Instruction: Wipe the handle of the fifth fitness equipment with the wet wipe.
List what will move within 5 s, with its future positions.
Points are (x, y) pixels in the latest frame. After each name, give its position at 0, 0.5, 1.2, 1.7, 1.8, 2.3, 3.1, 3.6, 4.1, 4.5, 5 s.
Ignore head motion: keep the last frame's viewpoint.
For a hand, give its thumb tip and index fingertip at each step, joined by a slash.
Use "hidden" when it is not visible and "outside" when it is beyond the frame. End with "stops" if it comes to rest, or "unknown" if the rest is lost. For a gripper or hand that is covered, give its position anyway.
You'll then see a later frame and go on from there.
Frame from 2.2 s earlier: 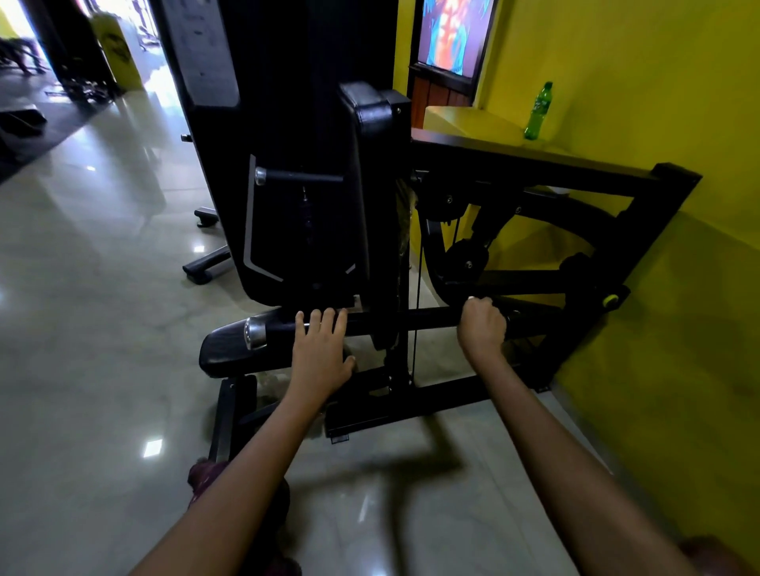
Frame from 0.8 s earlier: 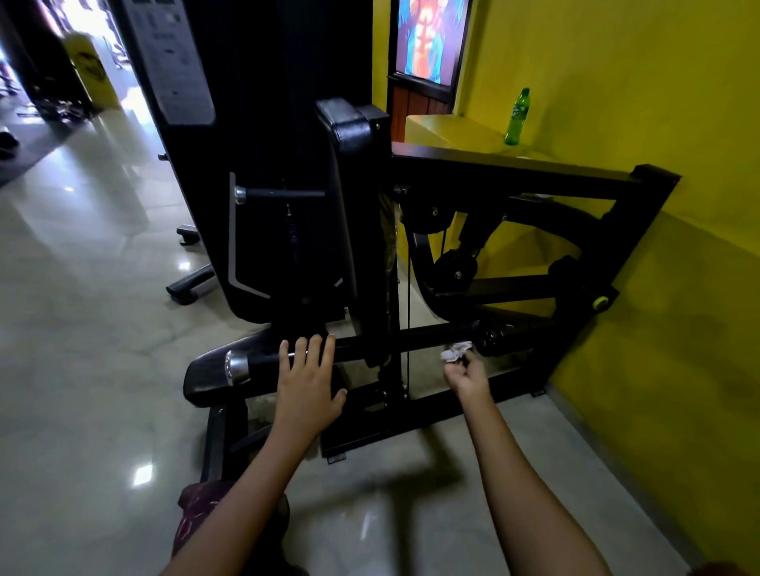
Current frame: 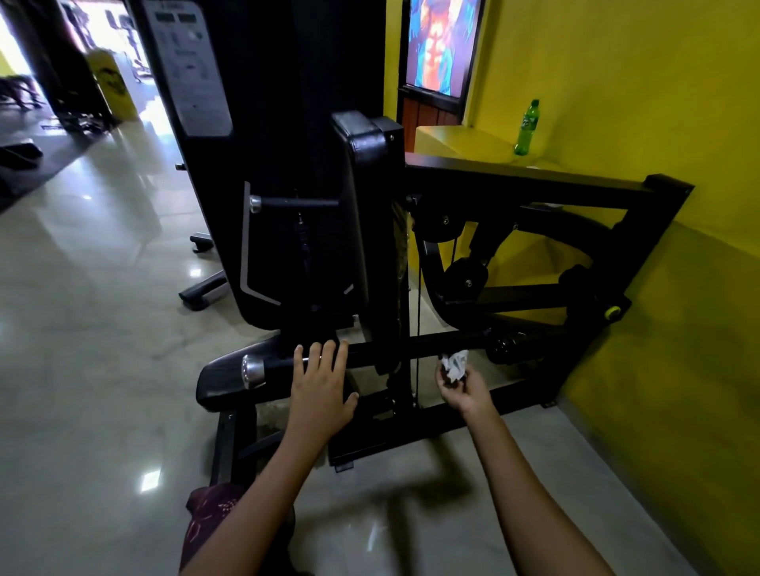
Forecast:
white wet wipe: (455, 366) (454, 363) (458, 357) (457, 359) (453, 357) (437, 361) (446, 363) (471, 357) (489, 310) (461, 327) (418, 332)
left hand: (349, 409)/(335, 353) (351, 407)/(336, 352) (351, 410)/(337, 354) (351, 417)/(338, 358) (351, 418)/(338, 359) (350, 418)/(336, 359) (358, 385)/(344, 329) (349, 423)/(336, 358) stops
right hand: (451, 364)/(447, 359) (470, 352)/(451, 349) (473, 362)/(468, 346) (468, 351)/(465, 349) (457, 356)/(457, 350) (426, 351)/(441, 358) (429, 359)/(445, 360) (470, 358)/(475, 353) (493, 334)/(480, 317) (478, 340)/(464, 326) (430, 340)/(418, 333)

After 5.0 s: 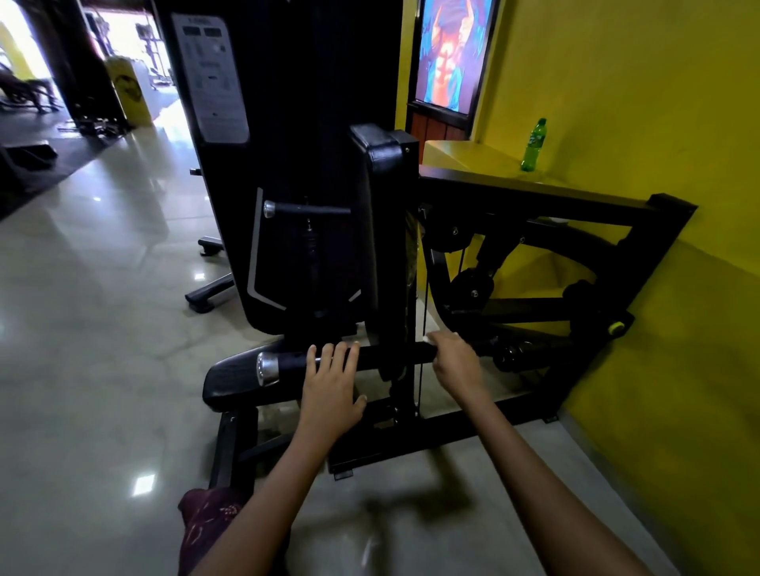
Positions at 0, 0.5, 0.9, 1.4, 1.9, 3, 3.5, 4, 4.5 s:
white wet wipe: (427, 337) (396, 342) (364, 346) (324, 347) (297, 356) (424, 337) (423, 339) (388, 342) (311, 343)
left hand: (361, 421)/(350, 362) (332, 385)/(313, 337) (295, 386)/(280, 352) (297, 385)/(283, 353) (294, 381)/(281, 351) (309, 377)/(275, 333) (334, 416)/(331, 352) (334, 419)/(331, 354) (284, 402)/(274, 345)
right hand: (440, 344)/(427, 338) (412, 352)/(396, 343) (385, 362)/(366, 339) (344, 373)/(317, 337) (337, 394)/(301, 368) (444, 363)/(425, 338) (452, 366)/(429, 337) (409, 367)/(390, 339) (327, 374)/(309, 343)

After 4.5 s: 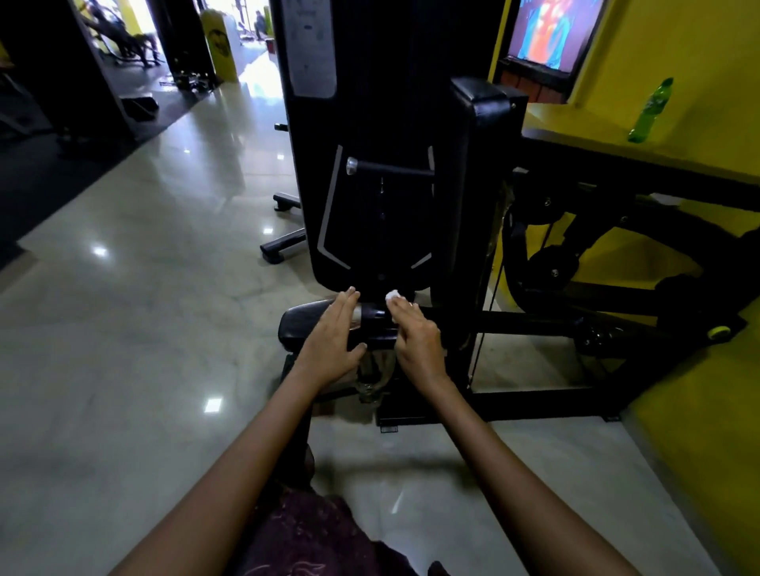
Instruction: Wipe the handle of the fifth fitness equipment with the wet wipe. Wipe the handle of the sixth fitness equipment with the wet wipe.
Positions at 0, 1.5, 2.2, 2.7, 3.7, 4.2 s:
white wet wipe: (393, 297) (353, 315) (333, 332) (384, 326) (306, 309) (183, 266)
left hand: (363, 347)/(359, 294) (331, 327)/(350, 288) (320, 324)/(352, 292) (323, 325)/(350, 293) (286, 322)/(309, 297) (178, 264)/(171, 261)
right hand: (406, 329)/(392, 297) (343, 343)/(358, 313) (326, 331)/(336, 317) (373, 347)/(376, 319) (301, 323)/(300, 304) (198, 260)/(186, 263)

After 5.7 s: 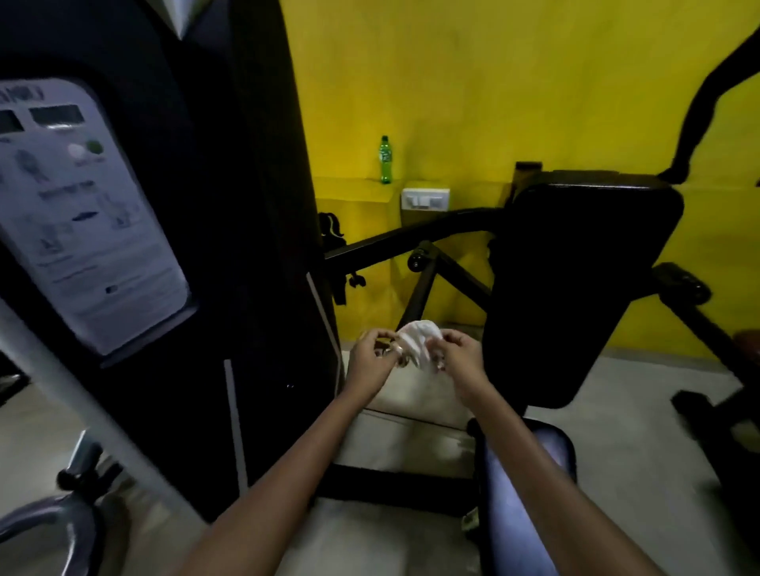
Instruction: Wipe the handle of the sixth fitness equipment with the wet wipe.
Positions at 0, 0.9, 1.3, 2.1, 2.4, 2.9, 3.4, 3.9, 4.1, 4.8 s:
white wet wipe: (418, 341) (401, 319) (407, 311) (413, 301) (420, 291) (423, 281) (428, 276) (423, 267) (422, 277) (427, 263)
left hand: (399, 349)/(396, 337) (402, 308)/(408, 294) (414, 295)/(421, 287) (409, 280)/(422, 274) (410, 270)/(422, 261) (432, 259)/(437, 262) (432, 258)/(438, 256) (428, 256)/(436, 254) (428, 256)/(435, 256) (424, 252)/(430, 256)
right hand: (435, 339)/(429, 337) (398, 317)/(408, 317) (404, 309)/(413, 309) (411, 301)/(419, 301) (423, 288)/(428, 288) (426, 281)/(430, 279) (430, 274)/(433, 272) (425, 268)/(427, 266) (427, 279)/(426, 277) (430, 263)/(431, 262)

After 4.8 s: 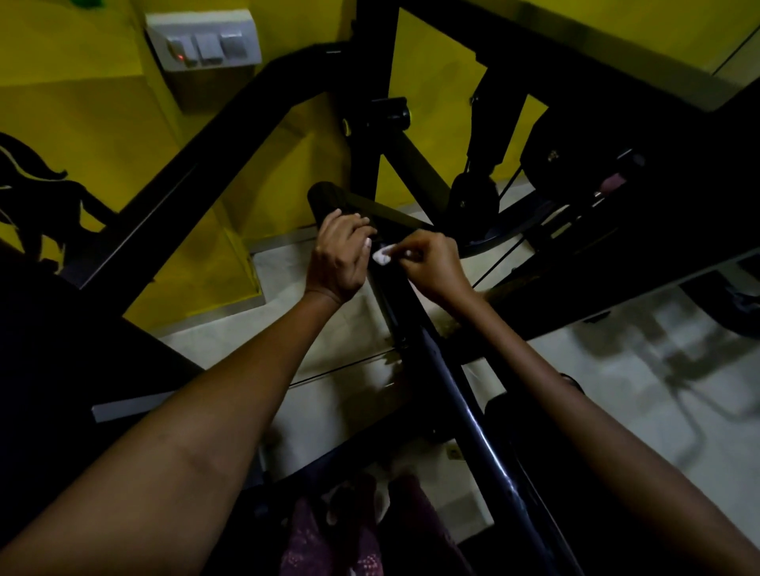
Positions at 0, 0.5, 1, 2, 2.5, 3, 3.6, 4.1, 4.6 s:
white wet wipe: (382, 255) (383, 253) (391, 277) (410, 276) (411, 272) (404, 290) (403, 281) (436, 327) (441, 334)
left hand: (361, 230)/(364, 226) (360, 230)/(362, 226) (360, 231)/(360, 227) (367, 239)/(374, 224) (368, 237)/(376, 223) (368, 236)/(375, 224) (379, 227)/(378, 222) stops
right hand: (391, 257)/(388, 251) (397, 257)/(386, 250) (405, 288)/(393, 284) (411, 293)/(400, 278) (411, 268)/(396, 261) (408, 291)/(401, 292) (406, 291)/(391, 297) (427, 312)/(407, 324) (423, 310)/(399, 323)

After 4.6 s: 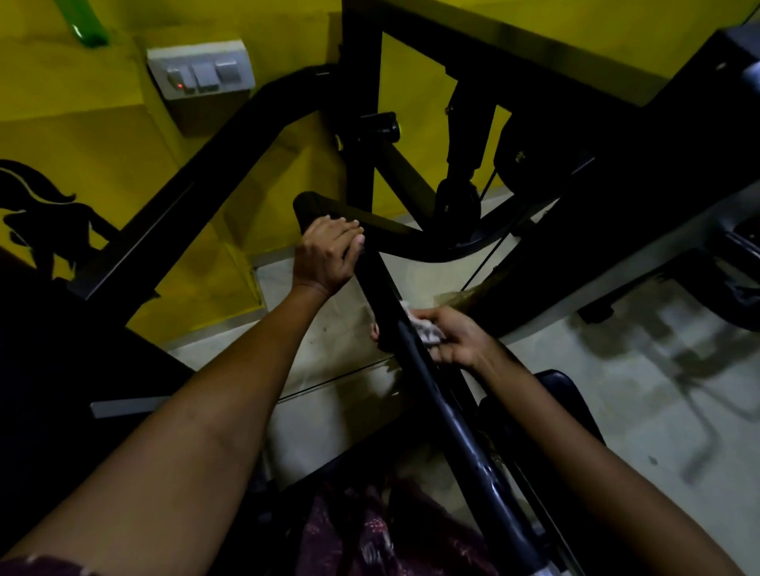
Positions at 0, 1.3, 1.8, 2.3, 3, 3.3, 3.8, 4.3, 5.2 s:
white wet wipe: (418, 327) (385, 319) (375, 300) (392, 325) (417, 362) (422, 362) (440, 396) (433, 394) (453, 386)
left hand: (357, 226)/(356, 226) (351, 226)/(353, 226) (351, 226)/(355, 226) (354, 229)/(354, 229) (364, 235)/(355, 227) (410, 290)/(413, 293) (397, 289)/(402, 309) (410, 320)/(412, 328) (406, 321)/(414, 320)
right hand: (401, 305)/(378, 317) (394, 342)/(375, 319) (387, 325)/(384, 320) (392, 358)/(397, 355) (426, 358)/(411, 349) (438, 367)/(421, 354) (450, 390)/(430, 378) (444, 394)/(432, 378) (468, 397)/(456, 370)

